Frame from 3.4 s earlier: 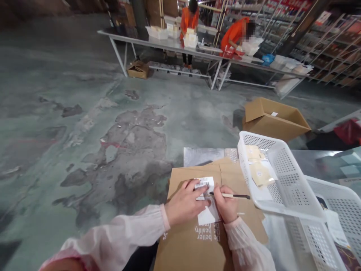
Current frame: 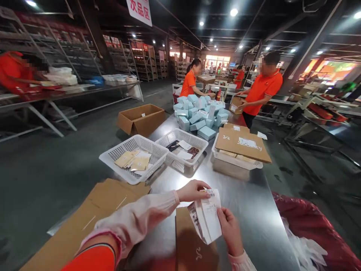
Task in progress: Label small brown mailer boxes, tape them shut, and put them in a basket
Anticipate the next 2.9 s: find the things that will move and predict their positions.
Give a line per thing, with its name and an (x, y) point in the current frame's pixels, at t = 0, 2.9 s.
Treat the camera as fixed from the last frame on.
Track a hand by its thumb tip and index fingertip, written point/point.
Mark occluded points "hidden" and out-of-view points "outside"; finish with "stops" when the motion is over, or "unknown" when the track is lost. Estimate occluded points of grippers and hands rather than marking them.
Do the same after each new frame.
white shipping label strip: (206, 216) outside
small flat brown mailer box: (195, 242) (193, 232)
right hand: (217, 208)/(214, 212) (205, 227)/(204, 220)

